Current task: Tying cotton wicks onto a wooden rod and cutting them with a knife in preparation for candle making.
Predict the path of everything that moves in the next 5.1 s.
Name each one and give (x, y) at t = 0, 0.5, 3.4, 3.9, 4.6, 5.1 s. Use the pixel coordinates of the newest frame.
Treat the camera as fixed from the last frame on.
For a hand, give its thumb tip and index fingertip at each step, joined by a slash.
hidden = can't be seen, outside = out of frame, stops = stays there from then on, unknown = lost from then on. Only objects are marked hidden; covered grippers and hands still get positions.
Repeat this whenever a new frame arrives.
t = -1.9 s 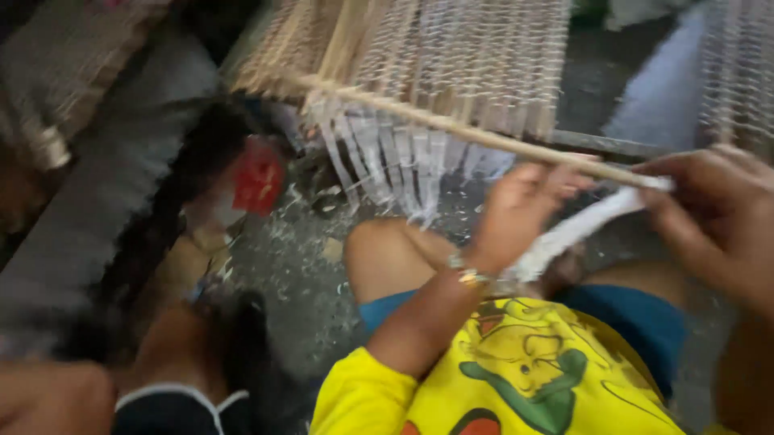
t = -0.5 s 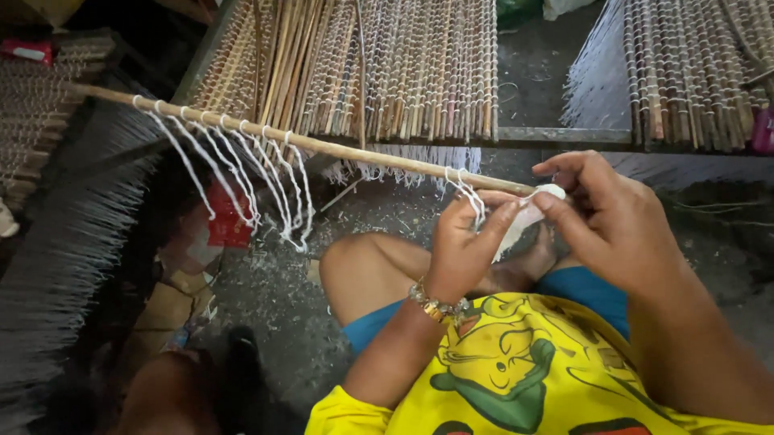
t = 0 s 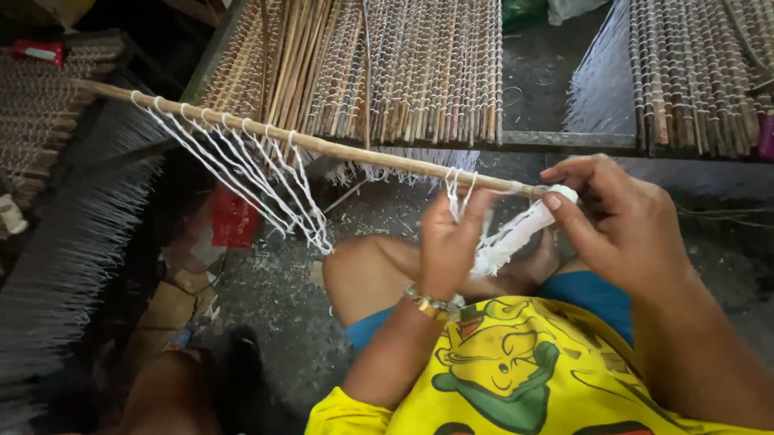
light wooden rod: (312, 141) (325, 162) (487, 134) (365, 151) (346, 148) (336, 159)
bundle of white cotton wicks: (522, 230) (517, 236) (618, 235) (599, 228) (558, 247) (569, 228)
left hand: (491, 206)/(495, 203) (433, 198)/(444, 196) (453, 172)/(452, 119) (581, 231)/(584, 217) (499, 212)/(505, 185) (554, 238)/(548, 232)
right hand: (555, 207)/(552, 179) (559, 212)/(550, 192) (694, 177)/(686, 172) (624, 217)/(614, 186) (589, 220)/(593, 195) (587, 221)/(578, 201)

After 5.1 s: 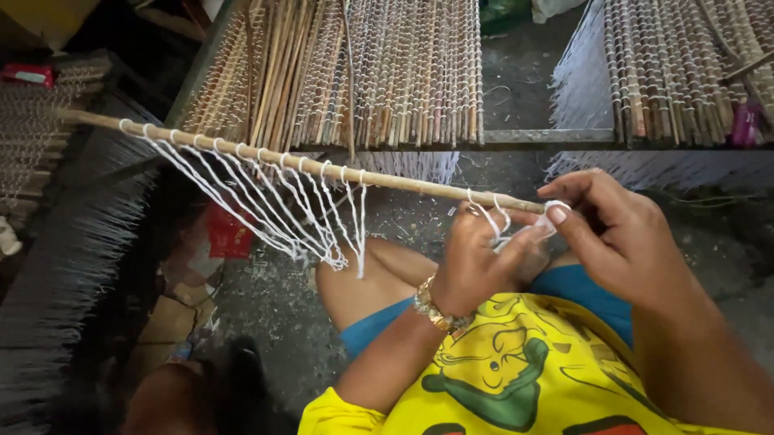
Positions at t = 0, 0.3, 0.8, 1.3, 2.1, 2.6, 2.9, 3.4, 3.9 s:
light wooden rod: (308, 166) (302, 154) (317, 156) (332, 167) (334, 148) (388, 111) (387, 105) (327, 162) (316, 156)
bundle of white cotton wicks: (542, 225) (507, 238) (514, 234) (513, 242) (507, 227) (546, 208) (553, 219) (499, 237) (508, 227)
left hand: (528, 236)/(523, 230) (464, 208)/(476, 197) (494, 211)/(489, 221) (477, 217)/(477, 211) (385, 183)/(398, 190) (406, 217)/(419, 236) (469, 265)/(469, 268) (489, 207)/(496, 204) (481, 204)/(485, 201)
right hand: (559, 217)/(550, 197) (560, 212)/(553, 193) (558, 209)/(546, 189) (570, 210)/(544, 188) (548, 207)/(546, 192) (602, 153)/(599, 141) (611, 152)/(605, 138) (554, 200)/(544, 184) (547, 203)/(538, 188)

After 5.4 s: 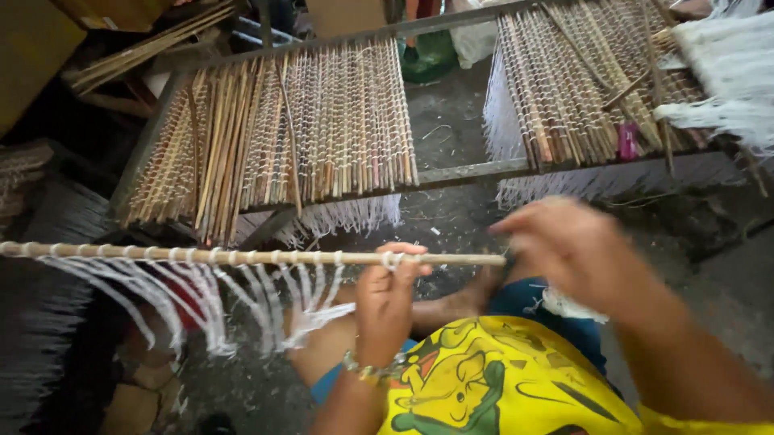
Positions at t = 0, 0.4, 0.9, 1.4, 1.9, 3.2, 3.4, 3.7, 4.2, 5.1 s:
light wooden rod: (248, 257) (187, 250) (250, 251) (250, 252) (234, 246) (221, 251) (210, 254) (231, 230) outside (505, 53)
bundle of white cotton wicks: (230, 296) (231, 285) (269, 301) (267, 296) (258, 280) (262, 291) (263, 297) (269, 263) (434, 112) (537, 37)
left hand: (410, 266)/(420, 257) (428, 270)/(437, 255) (394, 265)/(403, 255) (410, 265)/(426, 264) (437, 273)/(444, 264) (414, 266)/(430, 262) (407, 262)/(418, 287) (383, 257)/(396, 267) (405, 289)/(416, 300) (401, 296)/(411, 303)
right hand: (524, 243)/(509, 228) (456, 253)/(441, 243) (451, 252)/(460, 244) (450, 256)/(467, 248) (450, 264)/(463, 248) (464, 259)/(473, 249) (485, 253)/(466, 243) (477, 256)/(456, 237) (674, 42)/(655, 31) outside

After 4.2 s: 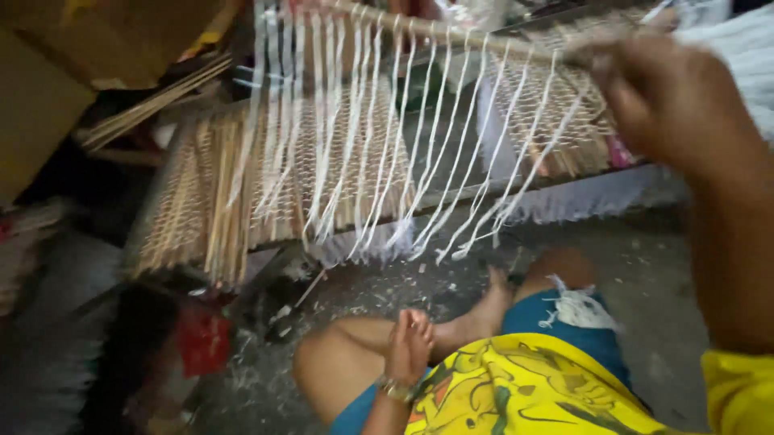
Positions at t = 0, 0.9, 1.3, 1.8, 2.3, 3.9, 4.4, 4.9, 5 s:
light wooden rod: (423, 27) (465, 84) (476, 100) (404, 135) (401, 155) hidden hidden hidden hidden
bundle of white cotton wicks: (405, 145) (492, 66) (438, 127) (410, 159) hidden hidden hidden hidden hidden
darker brown wooden rod: hidden hidden hidden hidden hidden (534, 239) (489, 251) (512, 258) (503, 267)
bundle of white cotton wicks: hidden hidden hidden hidden hidden (411, 265) (365, 271) (374, 287) (374, 287)
left hand: (401, 313)/(413, 323) (398, 321)/(409, 327) (402, 323)/(411, 330) (406, 325)/(413, 331) (321, 281)/(347, 287) (397, 254)/(395, 228) (363, 280)/(355, 258) (376, 284)/(357, 269) (377, 289)/(352, 268)
right hand: (602, 66)/(586, 58) (588, 23)/(594, 18) (518, 154)/(515, 134) (435, 194)/(439, 182) (430, 197)/(428, 169) (646, 264)/(640, 236) unknown

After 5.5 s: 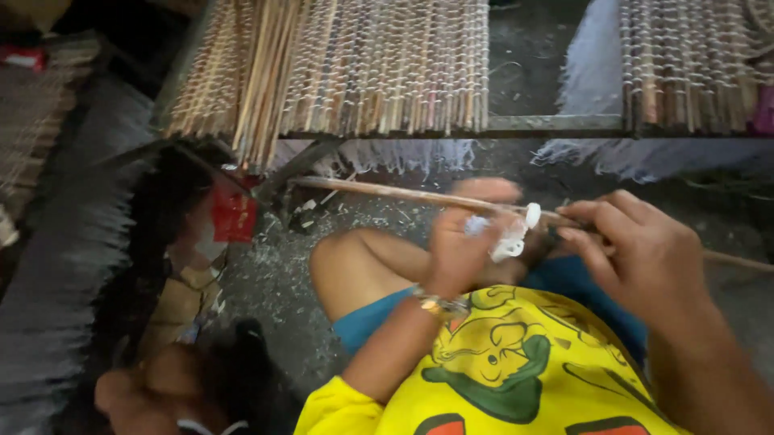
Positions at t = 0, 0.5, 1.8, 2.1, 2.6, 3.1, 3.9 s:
darker brown wooden rod: (520, 211) (535, 197) (476, 195) (486, 190) (502, 190) (493, 188) (476, 186)
bundle of white cotton wicks: (510, 236) (529, 229) (501, 229) (490, 231) (504, 226) (497, 232) (485, 243)
left hand: (509, 224)/(510, 200) (374, 187)/(378, 168) (485, 215)/(482, 190) (433, 200)/(445, 190) (442, 210)/(449, 201) (424, 197)/(432, 200) (377, 181)/(385, 190)
right hand: (573, 233)/(572, 213) (580, 218)/(581, 184) (540, 211)/(527, 199) (537, 211)/(536, 196) (555, 204)/(538, 183) (540, 200)/(539, 187) (539, 200)/(542, 187)

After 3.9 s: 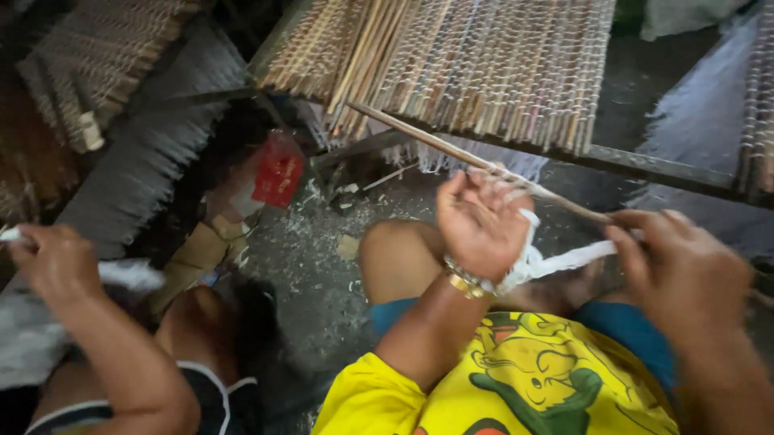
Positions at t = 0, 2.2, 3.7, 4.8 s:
darker brown wooden rod: (562, 203) (648, 167) (480, 166) (461, 158)
bundle of white cotton wicks: (556, 262) (659, 255) (608, 251) (611, 251)
left hand: (460, 174)/(467, 184) (536, 164)/(552, 120) (592, 243)/(596, 240) (621, 273)/(600, 250)
right hand: (622, 233)/(627, 221) (762, 215)/(770, 205) (635, 243)/(644, 220) (664, 231)/(643, 219)

